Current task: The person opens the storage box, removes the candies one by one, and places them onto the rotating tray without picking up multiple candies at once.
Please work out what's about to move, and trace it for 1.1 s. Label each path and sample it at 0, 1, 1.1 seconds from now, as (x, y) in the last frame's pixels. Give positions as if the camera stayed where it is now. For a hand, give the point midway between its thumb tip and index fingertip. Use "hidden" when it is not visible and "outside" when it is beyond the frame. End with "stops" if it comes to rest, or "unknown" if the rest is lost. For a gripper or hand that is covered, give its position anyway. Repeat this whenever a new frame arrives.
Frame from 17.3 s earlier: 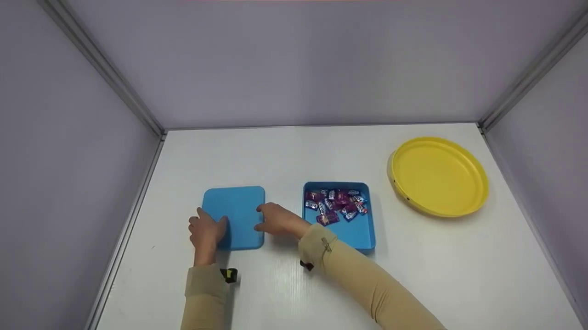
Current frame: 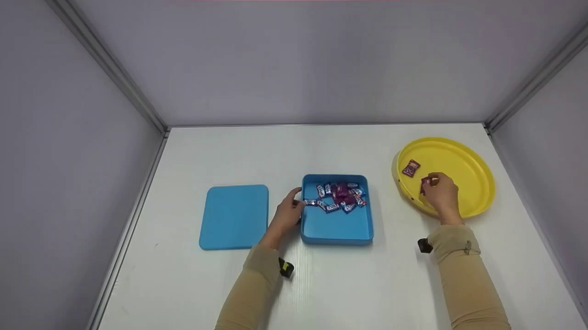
purple wrapped candy: (427, 182) (437, 172) (437, 172)
right hand: (426, 179) (402, 170) (397, 168)

